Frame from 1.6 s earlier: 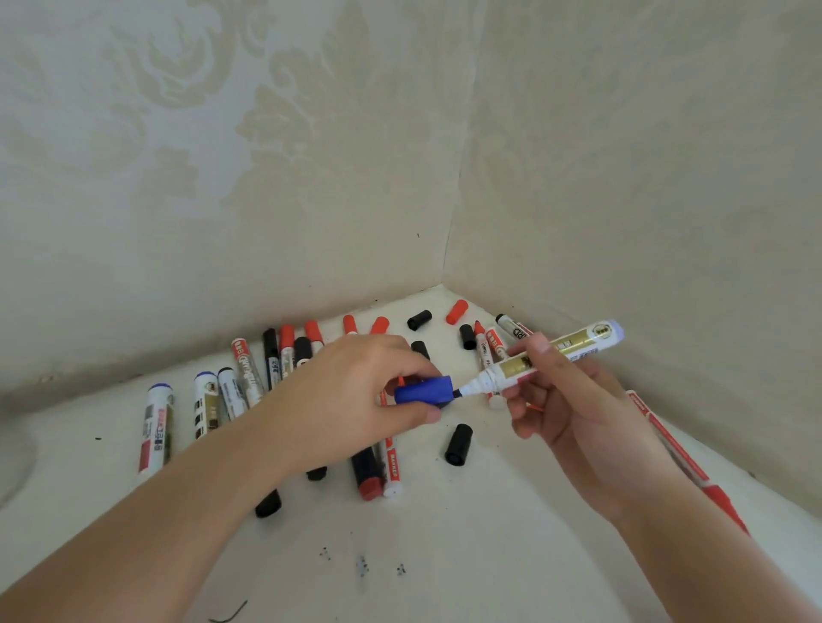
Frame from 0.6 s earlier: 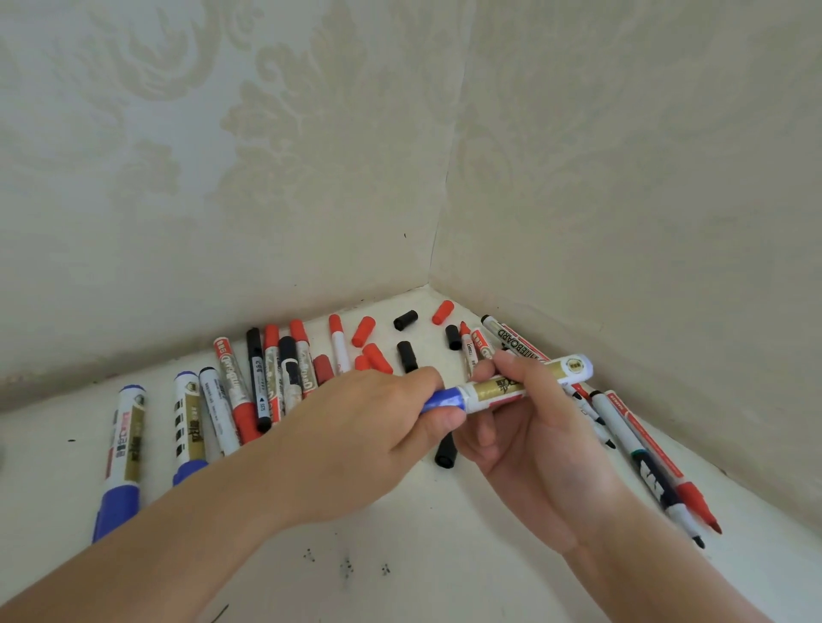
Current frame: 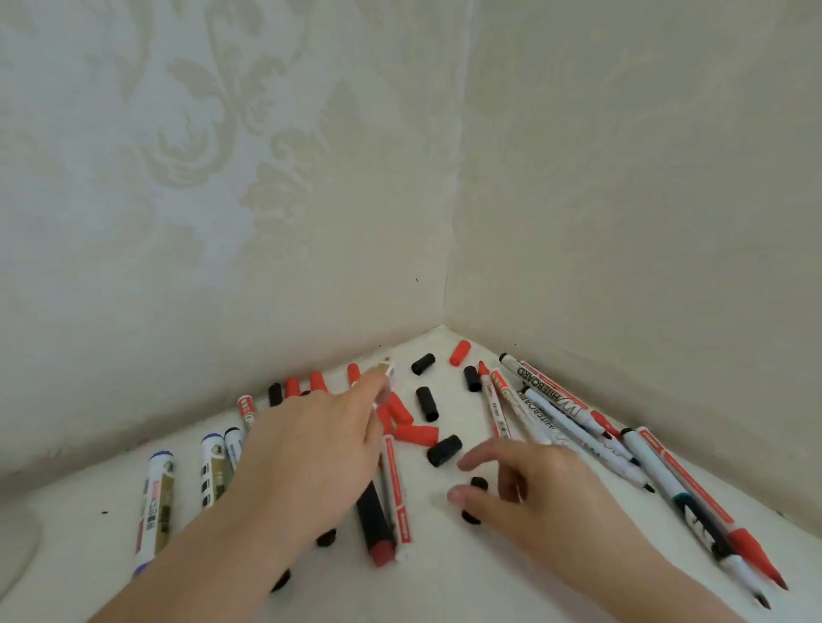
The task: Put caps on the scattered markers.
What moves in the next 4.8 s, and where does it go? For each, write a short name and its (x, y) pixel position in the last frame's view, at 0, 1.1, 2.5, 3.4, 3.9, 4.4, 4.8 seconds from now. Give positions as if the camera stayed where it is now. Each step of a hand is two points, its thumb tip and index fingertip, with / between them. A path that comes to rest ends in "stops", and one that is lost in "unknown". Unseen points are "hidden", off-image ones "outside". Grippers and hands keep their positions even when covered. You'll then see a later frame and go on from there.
gold-label blue marker: (383, 382) (402, 436) stops
black cap: (474, 501) (463, 476) (471, 458) (460, 473) hidden hidden hidden
white marker with black tip: (578, 433) (556, 423) (578, 441) (572, 465) (498, 411) (413, 424) hidden
white marker with black tip: hidden hidden hidden hidden hidden (560, 412) (562, 350)
left hand: (382, 392)/(396, 371) (493, 502)/(509, 478) (495, 457)/(489, 458) (492, 487)/(481, 503) (467, 447)/(502, 424) (437, 447)/(423, 458) (431, 461)/(432, 454)
right hand: (443, 492)/(452, 477) (552, 435)/(557, 445) (516, 424)/(490, 458) (503, 437)/(520, 512) (539, 382)/(565, 427) (561, 419)/(550, 417) (564, 392)/(547, 368)

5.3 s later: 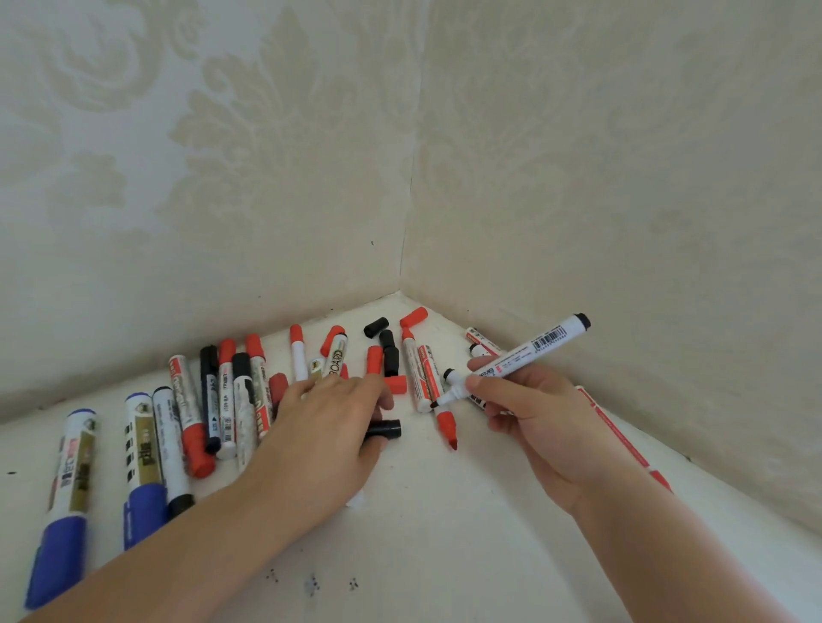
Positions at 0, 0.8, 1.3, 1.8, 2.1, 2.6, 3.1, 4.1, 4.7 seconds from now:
black cap: (383, 429) (376, 386) (370, 376) (382, 388) (390, 395) (372, 391) (367, 397) (396, 415) hidden
white marker with black tip: (514, 360) (511, 366) (518, 365) (519, 366) (518, 366) (521, 365) (524, 365) (502, 384) (496, 398)
left hand: (381, 430)/(394, 404) (388, 397)/(414, 380) (393, 385)/(396, 373) (393, 404)/(387, 383) (410, 414)/(399, 385) (407, 381)/(398, 348) (431, 416)/(404, 399) (440, 415)/(432, 399) (435, 386)/(391, 446)
right hand: (463, 381)/(457, 369) (472, 355)/(467, 383) (482, 353)/(474, 381) (480, 350)/(471, 373) (481, 351)/(474, 377) (486, 356)/(478, 377) (490, 353)/(483, 374) (456, 367)/(440, 406) (444, 382)/(446, 416)

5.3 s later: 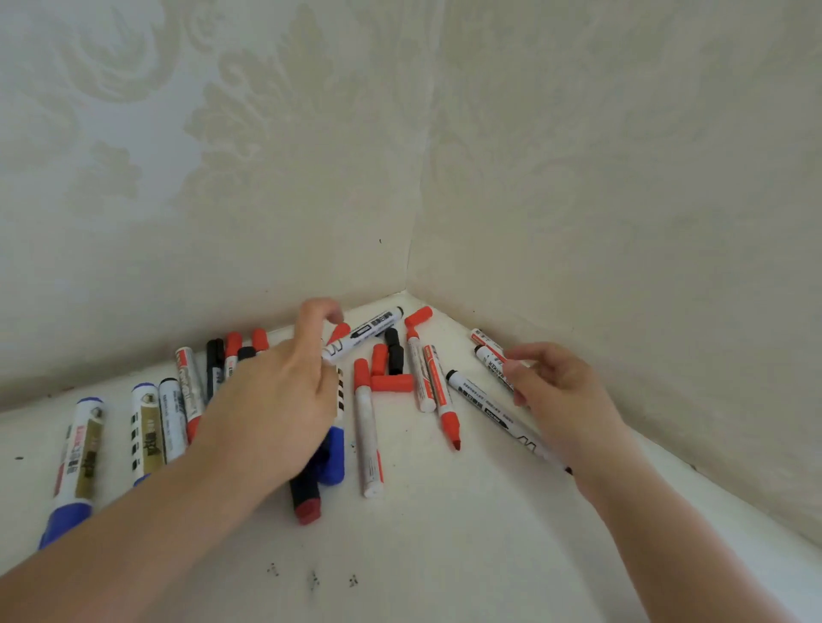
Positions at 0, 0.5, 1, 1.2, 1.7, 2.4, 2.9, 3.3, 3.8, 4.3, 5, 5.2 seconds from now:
white marker with black tip: (360, 334) (314, 355) stops
red cap: (393, 383) (393, 383) (393, 383) (408, 381) (414, 413) (432, 424) (430, 438) (481, 504) (444, 488) stops
white marker with red tip: (441, 394) (441, 394) (480, 369) (518, 357) (544, 358) (514, 393) (510, 401) (457, 407) (409, 403) (424, 416) stops
red cap: (379, 360) (379, 360) (379, 360) (379, 360) (379, 360) (379, 360) (379, 360) (379, 360) (379, 360) (374, 349) (367, 334) (327, 379)
white marker with red tip: (419, 369) (419, 369) (419, 369) (419, 369) (419, 369) (419, 369) (419, 369) (419, 369) (419, 369) (453, 384) (480, 326) (455, 366)
left hand: (328, 343)/(344, 303) (353, 385)/(336, 389) (419, 394)/(422, 349) (411, 388)/(412, 353) (436, 418)/(422, 398) (441, 419)/(412, 433) (448, 434)/(408, 461) (437, 420)/(410, 449) (421, 433)/(425, 432) (380, 344)/(360, 330) (361, 333)/(370, 299) (335, 384)/(347, 359)
right hand: (510, 355)/(501, 353) (437, 407)/(424, 404) (468, 370)/(477, 349) (492, 356)/(496, 338) (498, 333)/(491, 369) (461, 365)/(464, 410) (452, 382)/(463, 428) (429, 387)/(443, 398) (430, 409)/(419, 380) (462, 394)/(447, 361) (496, 371)/(482, 354) (497, 389)/(481, 394)

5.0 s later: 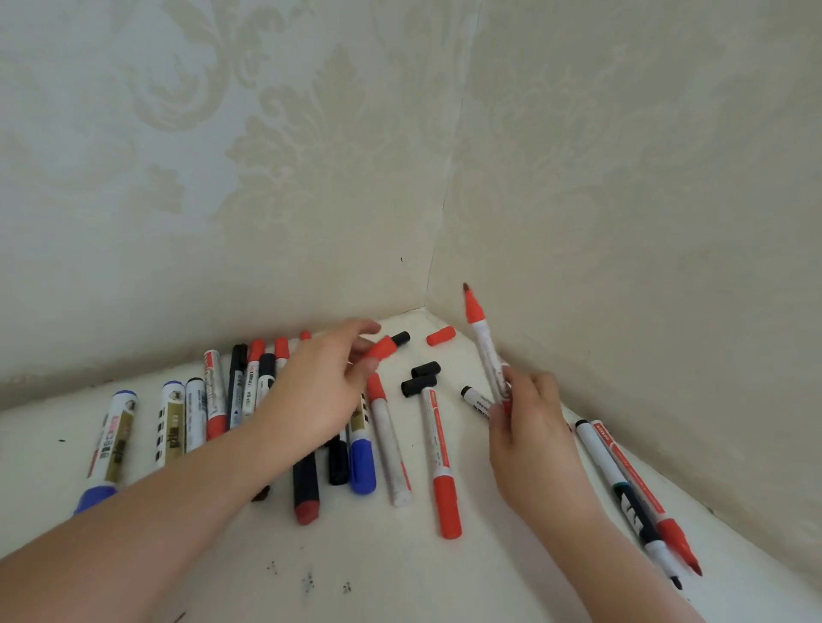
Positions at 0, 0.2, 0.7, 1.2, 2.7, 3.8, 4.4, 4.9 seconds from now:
red cap: (380, 349) (337, 391) (351, 403) (376, 420) (382, 384) hidden hidden (374, 390)
white marker with red tip: (487, 349) (462, 386) (445, 409) (430, 428) (386, 463) (374, 488) stops
black cap: (417, 384) (417, 384) (417, 384) (417, 384) (417, 384) (401, 402) (411, 416) (415, 418)
black whiteboard marker: (479, 403) (479, 403) (479, 403) (479, 403) (479, 403) (523, 393) (530, 394) (515, 399)
left hand: (375, 348)/(386, 316) (346, 396)/(358, 373) (347, 414)/(364, 396) (388, 421)/(381, 417) (406, 429)/(410, 434) (410, 419)/(417, 399) (420, 428)/(424, 403) (427, 423)/(425, 414)
right hand: (504, 394)/(492, 376) (505, 412)/(488, 416) (509, 425)/(472, 407) (427, 431)/(414, 410) (445, 418)/(425, 414) (503, 366)/(511, 391) (520, 369)/(532, 398) (486, 369)/(463, 402)

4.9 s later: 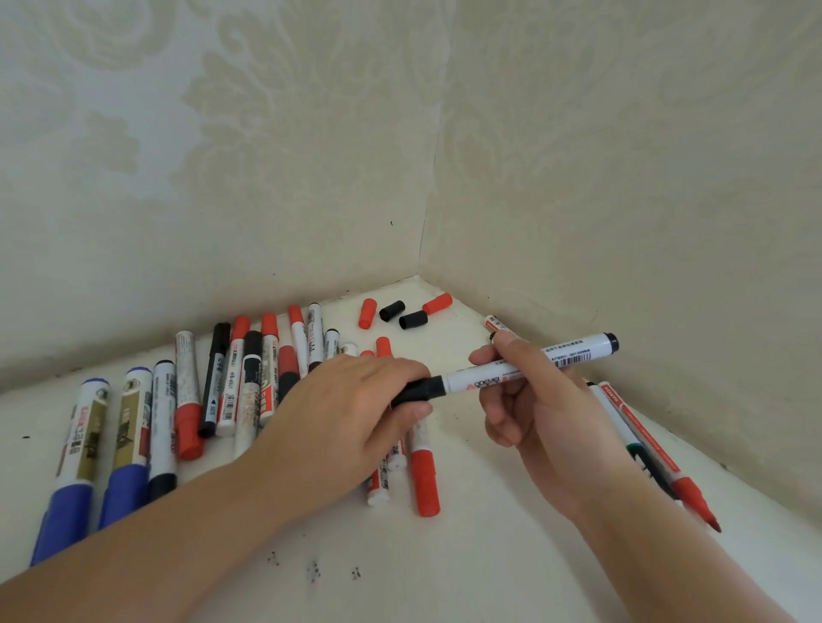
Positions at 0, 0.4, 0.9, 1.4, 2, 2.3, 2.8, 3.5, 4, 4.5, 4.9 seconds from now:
black cap: (419, 390) (421, 396) (519, 485) (456, 501) stops
black whiteboard marker: (529, 364) (515, 374) (536, 377) (448, 419) stops
black cap: (412, 320) (412, 320) (412, 320) (412, 320) (412, 320) (449, 311) (425, 365) (443, 385) (446, 405) (487, 432) (519, 453)
white marker with black tip: (513, 349) (513, 349) (513, 349) (513, 349) (537, 308) (588, 302) (565, 347) (556, 352) (546, 379) (569, 373) (580, 362)
left hand: (432, 394)/(428, 385) (433, 392)/(415, 398) (465, 419)/(447, 450) (440, 413)/(449, 408) (414, 314)/(416, 289) (437, 310)/(452, 291) (440, 376)/(432, 357) (459, 396)/(462, 370) (463, 404)/(431, 424) (477, 393)/(465, 447) (484, 428)/(483, 415)
right hand: (492, 334)/(470, 370) (472, 346)/(466, 378) (494, 332)/(503, 396) (519, 373)/(517, 347) (529, 337)/(527, 297) (539, 318)/(552, 295) (519, 324)/(525, 348) (503, 329)/(484, 365) (489, 361)/(489, 400) (496, 357)/(509, 401) (514, 318)/(520, 386)

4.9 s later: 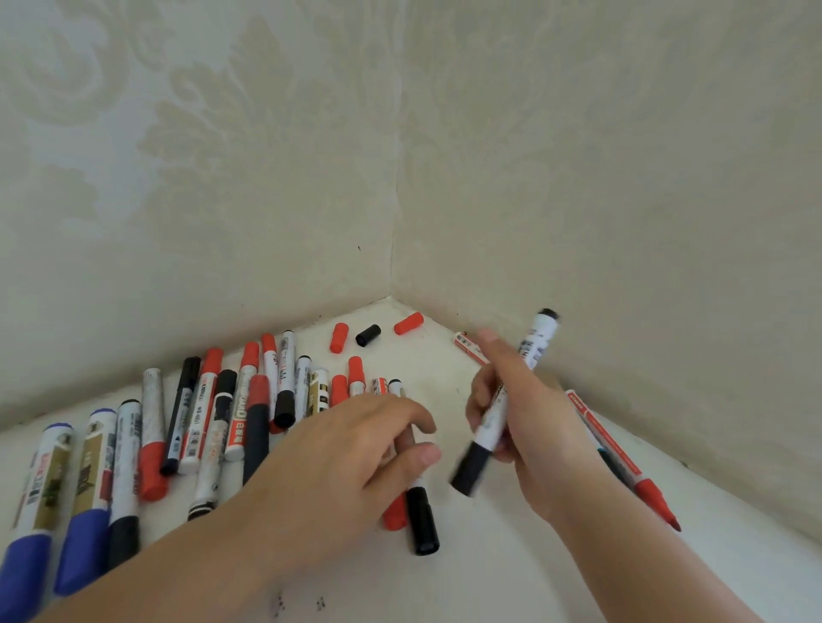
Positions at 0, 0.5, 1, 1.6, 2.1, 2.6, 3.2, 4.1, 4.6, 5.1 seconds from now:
black cap: (470, 469) (433, 499) stops
white marker with black tip: (516, 378) (423, 428) stops
red cap: (338, 338) (338, 338) (342, 332) (392, 360) (412, 403) (426, 425) (468, 436) (453, 501) stops
white marker with red tip: (470, 348) (470, 348) (471, 347) (518, 366) (525, 359) (502, 372) (525, 352) (434, 427) stops
red cap: (408, 324) (408, 324) (408, 324) (408, 324) (408, 324) (408, 324) (408, 324) (428, 322) (415, 344) (395, 380)
white marker with red tip: (622, 457) (622, 457) (622, 457) (622, 457) (622, 457) (622, 457) (622, 457) (533, 409) (489, 384) (505, 380)
left hand: (434, 447)/(443, 432) (400, 416)/(410, 409) (351, 325)/(344, 316) (405, 365)/(413, 340) (429, 414)/(432, 394) (450, 429)/(442, 417) (452, 411)/(447, 398) (422, 323)/(417, 313) (453, 335)/(454, 335) (414, 383)/(416, 356)
right hand: (469, 336)/(476, 402) (485, 384)/(486, 341) (481, 363)/(479, 334) (478, 347)/(489, 361) (498, 333)/(493, 362) (444, 365)/(442, 408) (469, 347)/(473, 399) (568, 415)/(547, 381) (490, 381)/(479, 374) (493, 358)/(478, 357)

